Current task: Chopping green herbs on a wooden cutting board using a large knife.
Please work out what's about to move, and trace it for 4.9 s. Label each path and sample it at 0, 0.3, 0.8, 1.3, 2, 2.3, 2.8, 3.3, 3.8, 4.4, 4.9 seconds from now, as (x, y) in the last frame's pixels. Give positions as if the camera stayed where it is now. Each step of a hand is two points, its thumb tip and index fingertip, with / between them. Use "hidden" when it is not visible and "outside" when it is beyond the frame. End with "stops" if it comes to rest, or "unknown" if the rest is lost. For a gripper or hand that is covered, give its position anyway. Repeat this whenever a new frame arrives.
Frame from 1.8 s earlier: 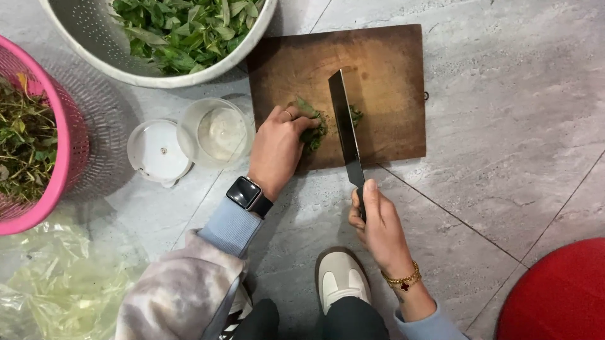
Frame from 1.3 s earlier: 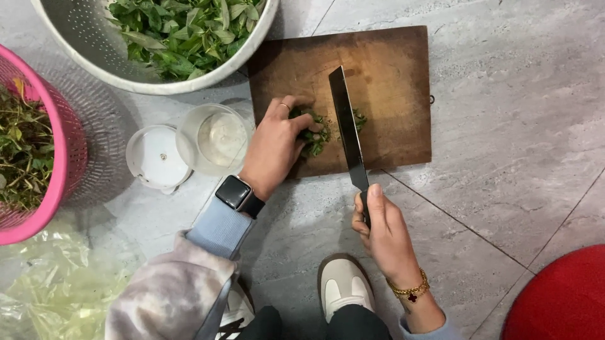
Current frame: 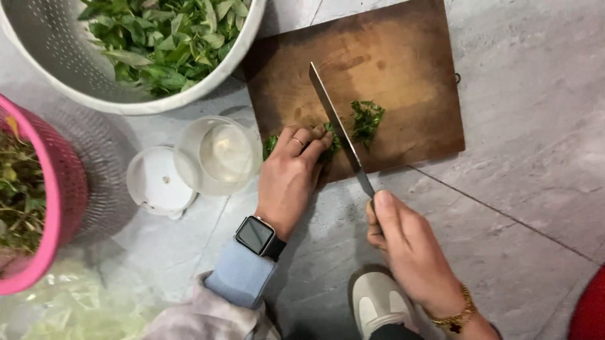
large black kitchen knife: (341, 136) (337, 138) (327, 114) (365, 133) (336, 138) (329, 126) (360, 131) (333, 136) (317, 115) (359, 124) (351, 126)
left hand: (327, 158)/(329, 135) (323, 154)/(326, 135) (321, 160)/(326, 142) (336, 156)/(325, 138) (322, 151)/(324, 146) (323, 150)/(323, 142) (323, 148)/(321, 144) (320, 149)/(320, 145) (319, 144)/(322, 152) (334, 131)/(329, 140) (343, 172)/(328, 141)
right hand: (381, 196)/(369, 230) (376, 199)/(362, 228) (358, 170)/(350, 201) (397, 188)/(375, 216) (375, 195)/(355, 223) (363, 182)/(352, 210) (393, 187)/(374, 216) (375, 195)/(357, 223) (355, 165)/(350, 203) (396, 175)/(372, 207) (385, 181)/(363, 210)

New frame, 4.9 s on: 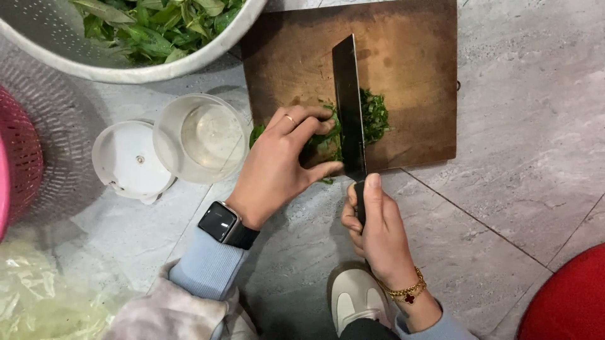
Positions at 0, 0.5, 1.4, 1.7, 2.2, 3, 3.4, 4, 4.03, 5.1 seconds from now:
large black kitchen knife: (351, 118) (345, 118) (347, 122) (363, 103) (422, 112) (407, 112) stops
small green leaf scrap: (326, 180) (326, 180) (326, 180) (326, 180) (326, 180) (306, 191) (328, 161) hidden hidden hidden
left hand: (336, 166)/(325, 131) (328, 150)/(323, 126) (326, 156)/(324, 118) (325, 148)/(322, 127) (314, 138)/(326, 139) (303, 141)/(322, 138) (304, 140)/(322, 138) (310, 151)/(321, 140) (309, 152)/(321, 139) (314, 144)/(317, 136)
right hand: (377, 178)/(351, 206) (368, 182)/(346, 208) (364, 185)/(345, 212) (397, 160)/(366, 193) (426, 172)/(416, 186) (304, 202)/(313, 183) (349, 163)/(344, 158) (328, 166)/(324, 147) (327, 166)/(324, 147) (334, 152)/(332, 150)

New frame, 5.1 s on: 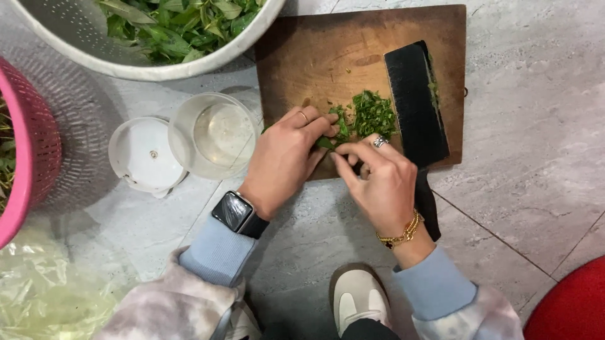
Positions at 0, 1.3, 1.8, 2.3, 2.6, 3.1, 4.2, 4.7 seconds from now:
large black kitchen knife: (417, 117) (416, 120) (374, 114) (346, 126) (346, 126) (335, 108) (348, 114) (338, 124)
bunch of green herb leaves: (312, 136) (303, 137) (302, 139) (301, 142) (300, 141) (300, 143) (300, 138) (296, 138)
left hand: (322, 147)/(325, 139) (329, 147)/(329, 145) (329, 155)/(327, 140) (324, 148)/(329, 139) (324, 149)/(330, 139) (321, 152)/(331, 138) (322, 143)/(322, 142) (314, 142)/(316, 124)
right hand: (341, 156)/(340, 153) (412, 204)/(429, 181) (400, 198)/(371, 223) (376, 204)/(354, 228) (378, 203)/(355, 228) (360, 180)/(349, 209) (375, 192)/(355, 217) (366, 199)/(352, 230)

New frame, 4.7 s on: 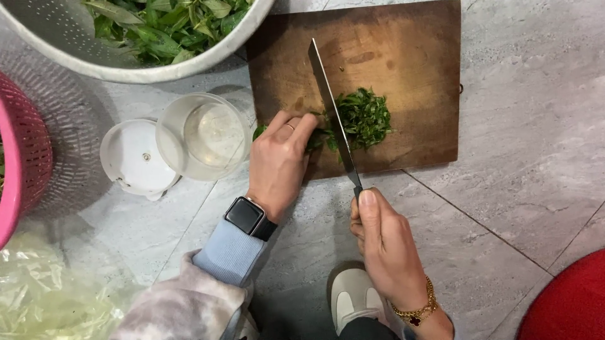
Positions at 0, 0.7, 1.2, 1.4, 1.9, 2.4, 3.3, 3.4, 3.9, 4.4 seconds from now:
large black kitchen knife: (337, 121) (330, 106) (345, 104) (348, 104) (349, 99) (379, 95) (402, 95) (400, 95) (397, 96) (379, 103)
left hand: (313, 140)/(315, 121) (310, 127)/(317, 138) (318, 137)/(325, 139) (331, 144)/(327, 138) (339, 154)/(321, 137) (342, 155)/(320, 132) (334, 151)/(321, 130) (330, 150)/(320, 131) (332, 152)/(320, 130) (327, 153)/(322, 129)
right hand: (365, 196)/(352, 226) (358, 176)/(344, 208) (377, 171)/(352, 202) (376, 172)/(352, 200) (384, 169)/(357, 198) (406, 177)/(372, 202) (427, 176)/(390, 202) (426, 178)/(389, 203) (425, 178)/(388, 202) (410, 185)/(378, 209)

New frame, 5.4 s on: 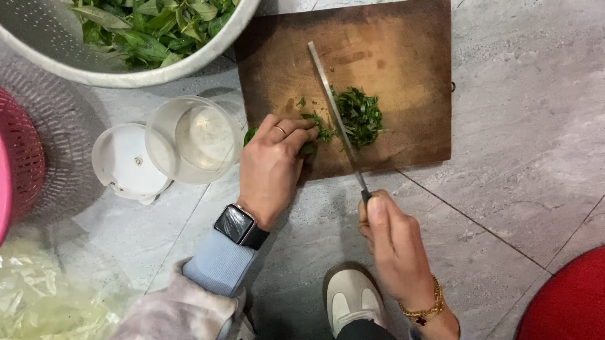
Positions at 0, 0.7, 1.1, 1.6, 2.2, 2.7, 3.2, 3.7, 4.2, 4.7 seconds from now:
large black kitchen knife: (340, 123) (322, 130) (313, 104) (349, 120) (349, 112) (328, 130) (317, 125) (329, 130) (320, 131) (314, 118)
left hand: (307, 147)/(314, 130) (299, 143)/(306, 134) (301, 136)/(308, 143) (303, 142)/(312, 129) (302, 143)/(312, 129) (301, 141)/(303, 136) (301, 142)/(301, 136) (301, 148)/(307, 134) (296, 142)/(301, 136) (300, 141)/(301, 135)
right hand: (374, 201)/(359, 225) (356, 200)/(352, 224) (353, 163)/(339, 198) (379, 190)/(358, 213) (383, 194)/(357, 214) (367, 202)/(355, 228) (352, 194)/(354, 223) (364, 193)/(354, 221) (362, 201)/(353, 231) (351, 184)/(348, 215)

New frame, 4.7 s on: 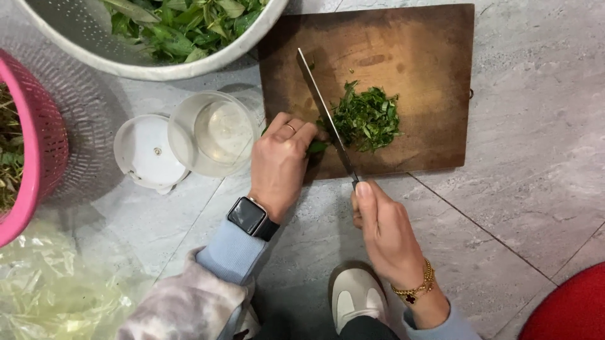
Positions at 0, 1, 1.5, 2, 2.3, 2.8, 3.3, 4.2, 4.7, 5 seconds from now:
large black kitchen knife: (329, 121) (343, 131) (338, 116) (350, 127) (339, 131) (344, 126) (336, 129) (333, 132) (335, 153) (332, 164)
bunch of green herb leaves: (293, 140) (289, 140) (291, 141) (291, 142) (289, 140) (287, 138) (287, 139) (292, 146) (269, 148) (263, 150)
left hand: (313, 143)/(315, 137) (320, 149)/(326, 134) (322, 150)/(327, 137) (322, 147)/(326, 135) (321, 147)/(325, 136) (318, 152)/(323, 133) (313, 154)/(322, 134) (306, 137)/(305, 137) (294, 147)/(279, 119) (275, 145)/(263, 127)
right hand: (363, 186)/(358, 217) (376, 205)/(365, 231) (370, 184)/(364, 215) (385, 201)/(366, 229) (373, 201)/(363, 229) (375, 193)/(358, 217) (369, 198)/(357, 225) (366, 189)/(348, 214) (374, 212)/(354, 234) (374, 223)/(357, 245)

